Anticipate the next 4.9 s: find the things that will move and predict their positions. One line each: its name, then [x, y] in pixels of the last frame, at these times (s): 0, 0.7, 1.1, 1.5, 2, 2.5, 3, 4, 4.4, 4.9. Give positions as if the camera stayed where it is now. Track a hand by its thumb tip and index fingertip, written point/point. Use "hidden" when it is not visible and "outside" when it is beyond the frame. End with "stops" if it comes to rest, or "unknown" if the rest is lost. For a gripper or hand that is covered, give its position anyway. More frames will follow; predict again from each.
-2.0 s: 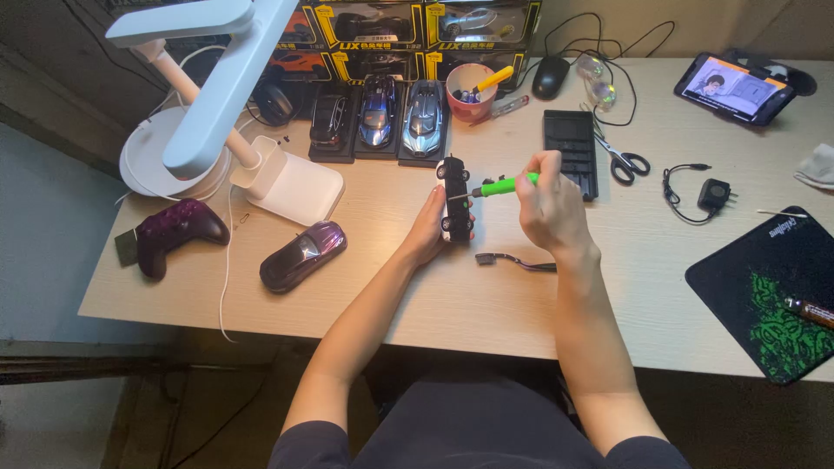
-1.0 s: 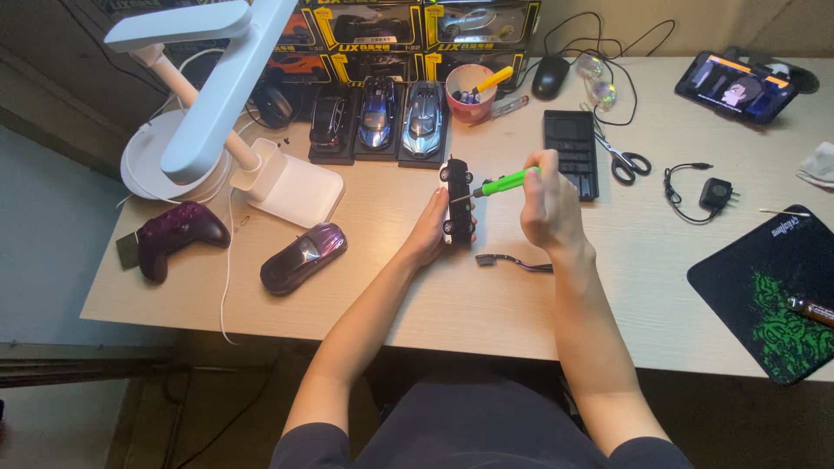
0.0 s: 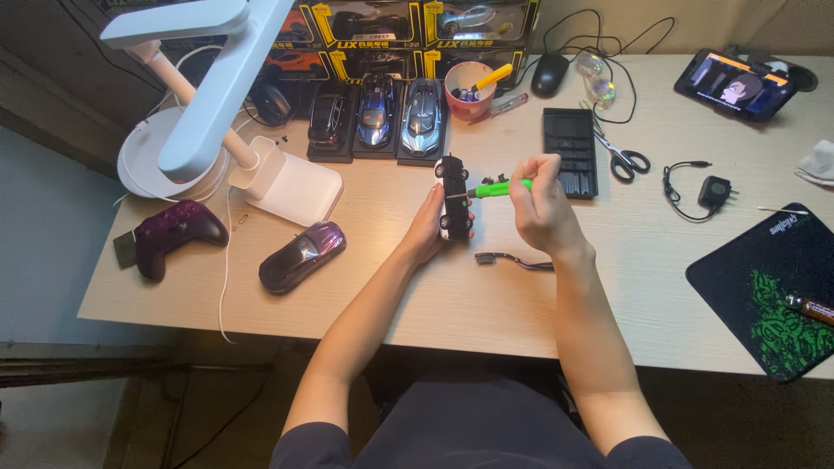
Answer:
right hand: [520, 179]/[532, 174] [492, 179]/[514, 182] [515, 174]/[522, 174] [502, 175]/[525, 182] [508, 172]/[524, 183] [513, 179]/[526, 176] [516, 175]/[527, 175] [505, 181]/[525, 182] [512, 179]/[532, 184] [507, 186]/[524, 174]

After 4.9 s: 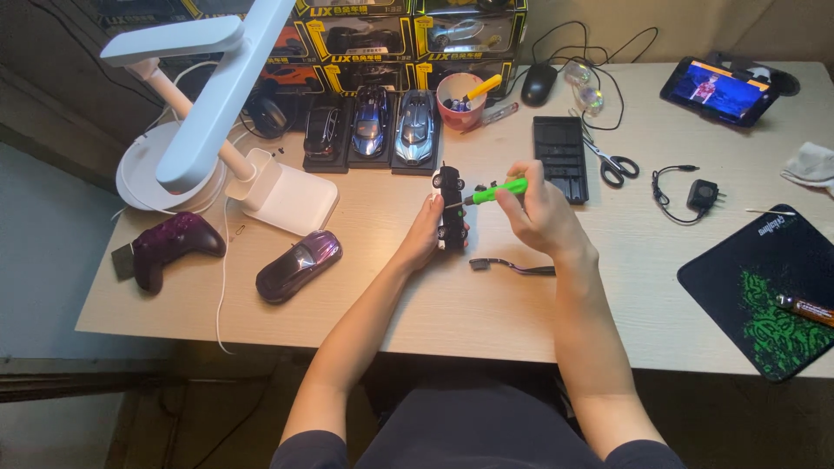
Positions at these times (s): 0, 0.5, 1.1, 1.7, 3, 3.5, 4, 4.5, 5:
white toy car with black underside: [451, 210] [451, 209] [409, 193] [411, 192] [423, 195] stops
green screwdriver: [491, 194] [502, 180] [472, 216] stops
left hand: [440, 194]/[454, 201] [438, 193]/[454, 200] [384, 184]/[419, 181] [389, 183]/[422, 181] [406, 183]/[429, 185] stops
right hand: [500, 192]/[516, 181] [524, 163]/[527, 179] [485, 221]/[479, 211] [491, 192]/[493, 183] [480, 177]/[479, 168] [477, 181]/[473, 172] [481, 179]/[477, 169] [487, 173]/[478, 165] [487, 173]/[479, 167]

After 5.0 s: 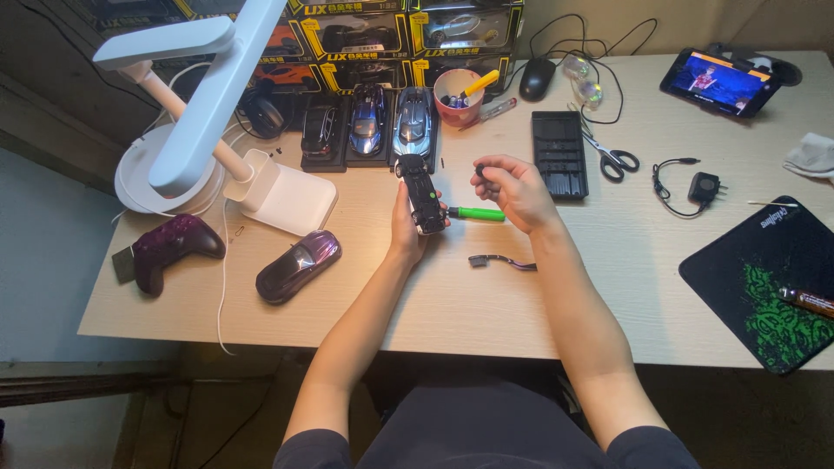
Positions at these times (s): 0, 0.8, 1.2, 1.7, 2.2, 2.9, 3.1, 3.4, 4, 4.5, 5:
white toy car with black underside: [422, 194] [422, 194] [422, 195] [421, 195] [422, 195] [422, 195] [422, 195] [416, 190] [413, 183] [414, 184] [399, 185]
black rectangular display base: [559, 154] [559, 154] [559, 154] [559, 154] [559, 154] [558, 153] [562, 150] [522, 113] [427, 159] [423, 162] [438, 152]
small round black plastic piece: [480, 169] [484, 175] hidden hidden hidden [479, 201] [479, 201] [479, 201] hidden hidden hidden
left hand: [404, 181]/[425, 184] [404, 181]/[427, 185] [405, 181]/[426, 184] [406, 181]/[428, 184] [405, 180]/[427, 183] [406, 180]/[428, 184] [405, 181]/[428, 185] [391, 181]/[428, 177] [399, 180]/[410, 164] [400, 178]/[408, 160] [374, 180]/[411, 171]
right hand: [484, 170]/[476, 164] [480, 177]/[479, 170] [479, 177]/[482, 179] [482, 183]/[489, 185] [482, 186]/[488, 187] [516, 194]/[564, 163] [539, 181]/[571, 150] [537, 152]/[520, 140] [450, 205]/[437, 171] [443, 211]/[435, 173] [464, 198]/[449, 167]

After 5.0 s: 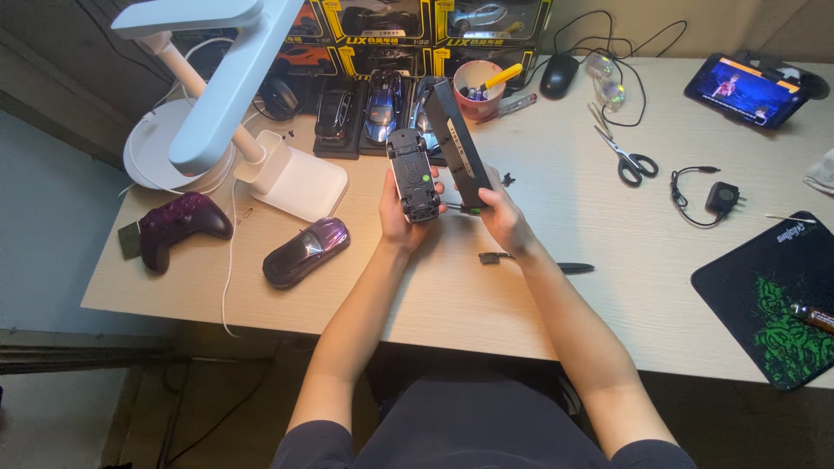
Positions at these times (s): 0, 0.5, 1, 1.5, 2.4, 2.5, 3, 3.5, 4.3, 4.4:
white toy car with black underside: [413, 176] [431, 179] stops
black rectangular display base: [457, 145] [443, 154] [439, 157] [442, 159] [442, 159] [444, 161] stops
left hand: [388, 169]/[427, 162] [420, 175]/[420, 155] [425, 174]/[414, 152] [426, 176]/[413, 151] [430, 173]/[419, 153] [428, 173]/[417, 152] [431, 175]/[421, 154] [426, 172]/[425, 154] [418, 174]/[423, 155] [413, 173]/[418, 154]
right hand: [480, 193]/[467, 160] [459, 203]/[454, 163] [450, 209]/[446, 167] [445, 219]/[446, 182] [450, 219]/[451, 176] [450, 220]/[451, 177] [445, 221]/[447, 189] [449, 217]/[449, 186] [456, 227]/[453, 180] [454, 230]/[452, 182]

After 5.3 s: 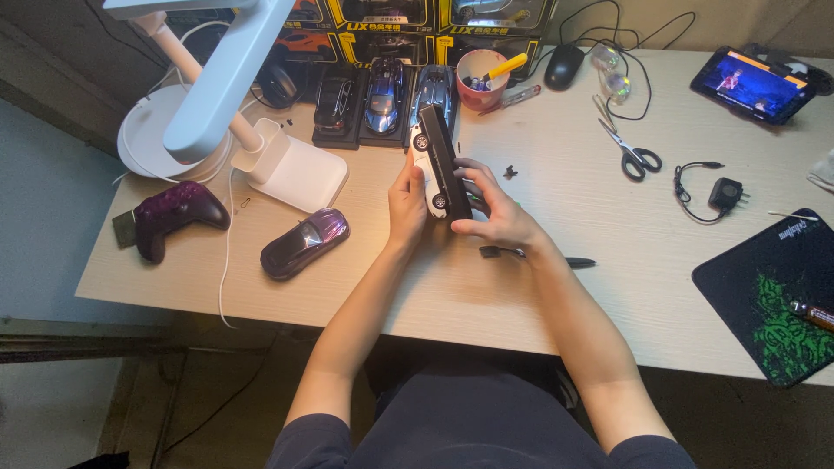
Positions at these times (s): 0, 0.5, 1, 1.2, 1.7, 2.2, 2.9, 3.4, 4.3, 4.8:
white toy car with black underside: [429, 172] [429, 169] [422, 173] [420, 172] [421, 169] [419, 168] [490, 156] hidden hidden [590, 172]
black rectangular display base: [446, 163] [467, 146] [472, 142] [474, 141] [476, 139] [482, 135] [643, 93] [620, 90] [582, 101] [552, 107]
left hand: [418, 163]/[415, 138] [407, 163]/[435, 149] [395, 164]/[440, 160] [393, 162]/[440, 158] [400, 160]/[421, 148] [396, 157]/[431, 153] [486, 181]/[480, 137] [567, 149]/[565, 141] [538, 176]/[542, 169] [415, 160]/[413, 153]
right hand: [452, 229]/[451, 177] [470, 213]/[467, 156] [498, 184]/[475, 146] [508, 178]/[483, 143] [517, 170]/[484, 142] [521, 168]/[488, 147] [640, 142]/[635, 114] [650, 149]/[635, 115] [619, 152]/[603, 123] [548, 161]/[554, 120]

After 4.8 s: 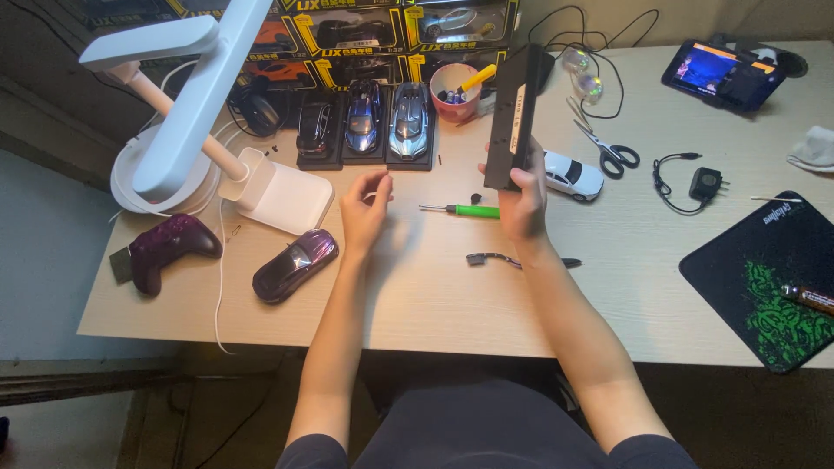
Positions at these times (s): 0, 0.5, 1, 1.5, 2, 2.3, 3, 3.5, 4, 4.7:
black rectangular display base: [513, 117] [478, 137] [493, 141] [437, 170] [417, 178] [416, 175] [415, 174] [413, 178] [417, 175] [426, 176]
purple toy car: [294, 266] [294, 266] [305, 258] [381, 190] [401, 185] stops
left hand: [390, 178]/[388, 172] [393, 194]/[383, 183] [320, 275]/[288, 248] [371, 197]/[379, 176] [391, 188]/[388, 168] [400, 192]/[392, 168] [401, 194]/[389, 168] [398, 191]/[386, 165] [402, 194]/[392, 168] [397, 195]/[392, 169]
right hand: [514, 169]/[517, 129] [530, 160]/[491, 145] [504, 193]/[493, 134] [444, 208]/[439, 166] [432, 201]/[420, 175] [426, 208]/[418, 173] [425, 210]/[417, 175] [425, 209]/[416, 176] [427, 211]/[419, 176] [434, 203]/[427, 169]

